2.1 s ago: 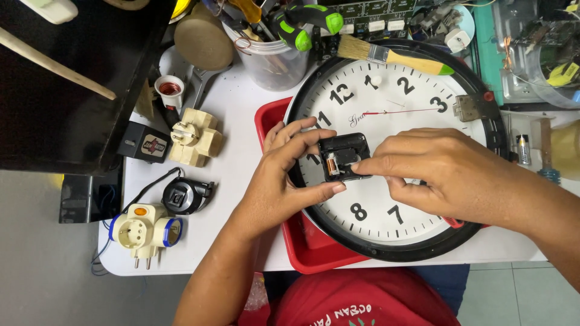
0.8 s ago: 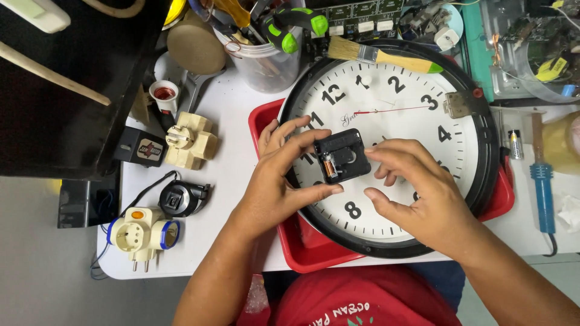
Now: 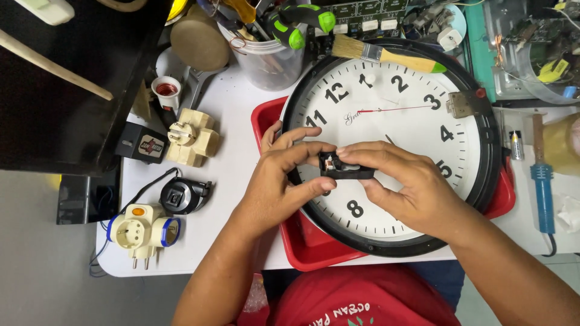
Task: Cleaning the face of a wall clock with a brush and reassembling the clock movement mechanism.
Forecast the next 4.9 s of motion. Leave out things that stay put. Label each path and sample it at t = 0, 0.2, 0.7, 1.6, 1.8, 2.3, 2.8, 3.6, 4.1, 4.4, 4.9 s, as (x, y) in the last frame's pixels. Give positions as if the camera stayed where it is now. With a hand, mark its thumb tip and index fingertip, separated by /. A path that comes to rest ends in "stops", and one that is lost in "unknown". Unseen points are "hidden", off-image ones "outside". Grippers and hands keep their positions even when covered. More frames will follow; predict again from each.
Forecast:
black clock movement case: (345, 167) (348, 162) (348, 155) (351, 156) (355, 161) (351, 170) (344, 158) (353, 163) (355, 166) (355, 165) (354, 155)
left hand: (336, 185)/(335, 151) (328, 170)/(334, 155) (326, 162)/(332, 158) (329, 158)/(331, 156) (331, 166)/(333, 146) (342, 203)/(338, 140) (340, 187)/(329, 140) (351, 190)/(337, 143) (355, 194)/(337, 151) (355, 189)/(339, 147) (355, 184)/(339, 140)
right hand: (362, 180)/(343, 157) (363, 173)/(345, 155) (367, 155)/(347, 161) (363, 165)/(348, 162) (367, 167)/(350, 151) (364, 171)/(348, 169) (391, 152)/(377, 134) (486, 150)/(485, 139) (506, 154)/(496, 147) (515, 153)/(502, 145) (512, 153)/(501, 146)

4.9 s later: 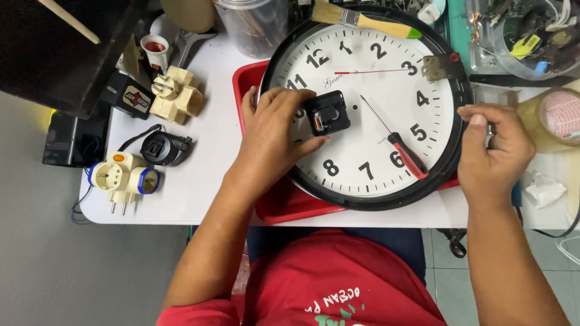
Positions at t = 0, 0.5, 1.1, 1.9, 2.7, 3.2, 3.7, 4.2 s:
black clock movement case: (326, 113) (331, 89) (324, 86) (322, 79) (314, 77) (324, 78) stops
small white gear with pin: hidden hidden (377, 67) (374, 20) (334, 45) (339, 47) (329, 57) (323, 62)
left hand: (326, 143)/(312, 97) (327, 121)/(316, 72) (323, 113)/(310, 71) (315, 100)/(310, 67) (305, 85)/(309, 72) (323, 110)/(310, 63) stops
right hand: (478, 116)/(468, 110) (436, 17)/(431, 5) (377, 73)/(372, 68) (367, 36)/(363, 17) (339, 47)/(339, 42) (341, 53)/(342, 48) (338, 63)/(332, 50) (337, 69)/(327, 56)

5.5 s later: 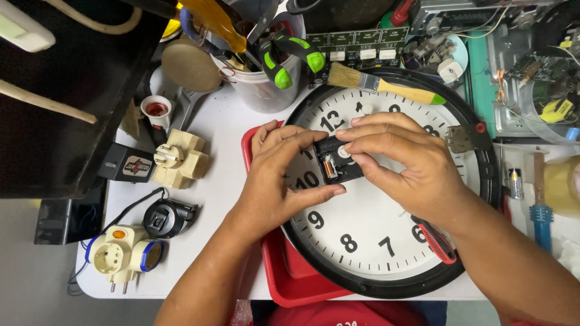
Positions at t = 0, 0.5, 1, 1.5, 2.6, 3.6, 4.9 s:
black clock movement case: (340, 159) (340, 160) (339, 159) (339, 158) (327, 157) (331, 161) (332, 164)
small white gear with pin: (344, 151) (342, 156) (341, 156) (341, 156) (330, 157) (332, 161) (331, 165)
left hand: (342, 195)/(325, 136) (342, 195)/(324, 136) (342, 195)/(323, 136) (342, 194)/(322, 136) (327, 189)/(315, 137) (327, 190)/(318, 144) (326, 194)/(319, 147)
right hand: (354, 154)/(346, 150) (350, 160)/(347, 156) (363, 153)/(346, 156) (367, 152)/(347, 155) (454, 116)/(454, 90) (360, 124)/(350, 112) (375, 119)/(368, 110)

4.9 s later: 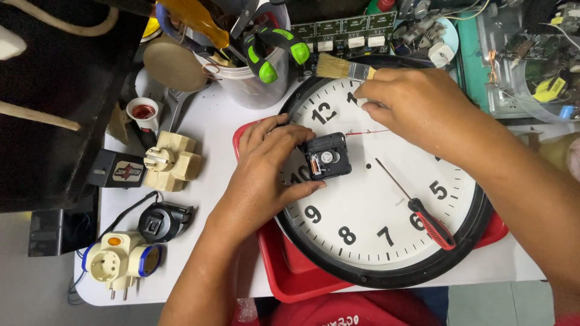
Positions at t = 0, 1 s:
translucent white plastic gear: (361, 101) (381, 112)
right hand: (369, 108)/(361, 99) (392, 116)/(380, 106)

